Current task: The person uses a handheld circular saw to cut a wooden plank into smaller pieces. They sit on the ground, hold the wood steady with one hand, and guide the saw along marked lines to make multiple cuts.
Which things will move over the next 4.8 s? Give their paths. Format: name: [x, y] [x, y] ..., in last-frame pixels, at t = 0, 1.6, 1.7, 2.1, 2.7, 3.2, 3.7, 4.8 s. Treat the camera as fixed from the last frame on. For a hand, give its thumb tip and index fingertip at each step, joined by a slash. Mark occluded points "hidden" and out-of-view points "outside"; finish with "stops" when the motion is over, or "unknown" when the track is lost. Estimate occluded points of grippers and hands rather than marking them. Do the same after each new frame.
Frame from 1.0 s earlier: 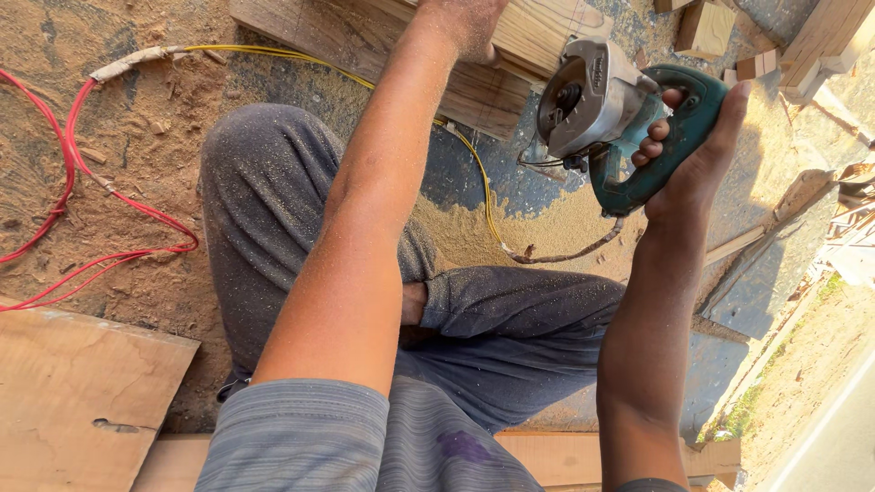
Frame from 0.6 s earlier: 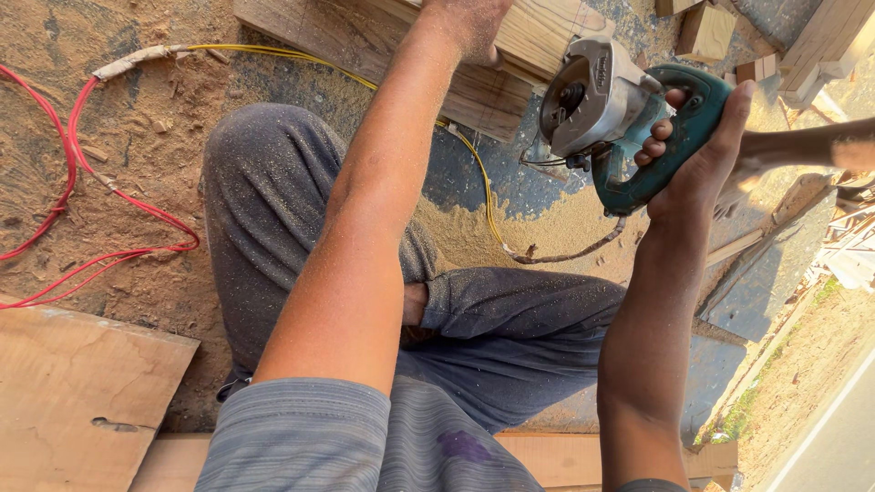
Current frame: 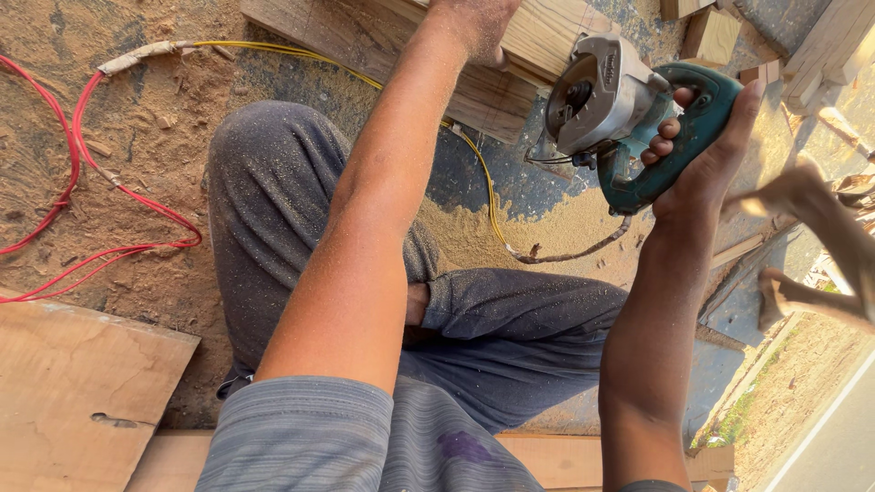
handheld circular saw with teal handle: [634, 113] [647, 83] [648, 79] [656, 69] [664, 59] [671, 42] outside [637, 271]
right hand: [762, 100]/[682, 99] [782, 56]/[700, 67] [786, 52]/[702, 63] [798, 39]/[713, 55] [808, 25]/[719, 38] [816, 8]/[730, 28] outside [678, 287]/[670, 290]

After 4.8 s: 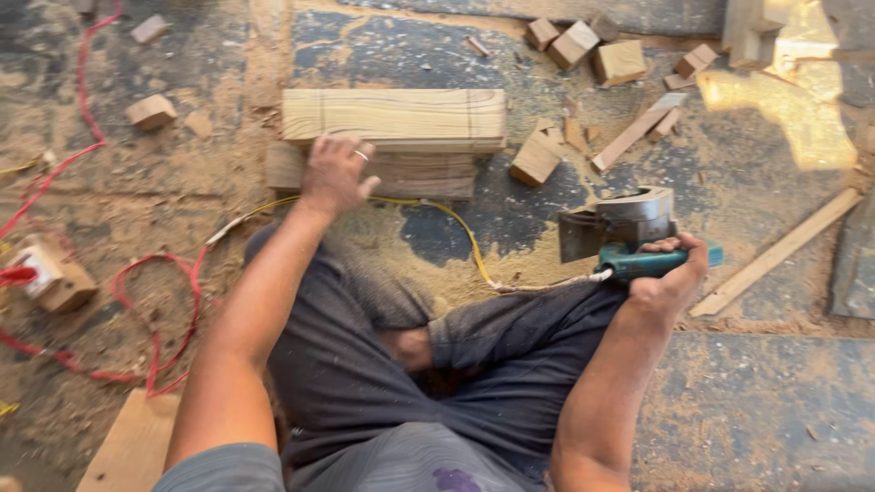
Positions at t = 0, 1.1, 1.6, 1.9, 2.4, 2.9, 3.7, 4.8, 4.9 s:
handheld circular saw with teal handle: [637, 236] [630, 234] [623, 241] [622, 240] [621, 238] [617, 231] [618, 225] [600, 228] [599, 227]
dark brown wooden plank: [379, 174] [392, 170] [389, 169] [390, 168] [388, 166] [380, 166] [382, 155] stops
left hand: [378, 181]/[368, 144] [312, 162]/[272, 163] [342, 156]/[296, 142] [343, 145]/[296, 138] [328, 118]/[304, 124] [388, 202]/[375, 142] [392, 176]/[383, 147] stops
right hand: [690, 233]/[687, 241] [683, 232]/[682, 242] [675, 240]/[673, 250] [675, 243]/[675, 252] [676, 238]/[675, 248] [669, 228]/[668, 239] [666, 225]/[665, 235] [647, 227]/[646, 233] [646, 224]/[645, 230]

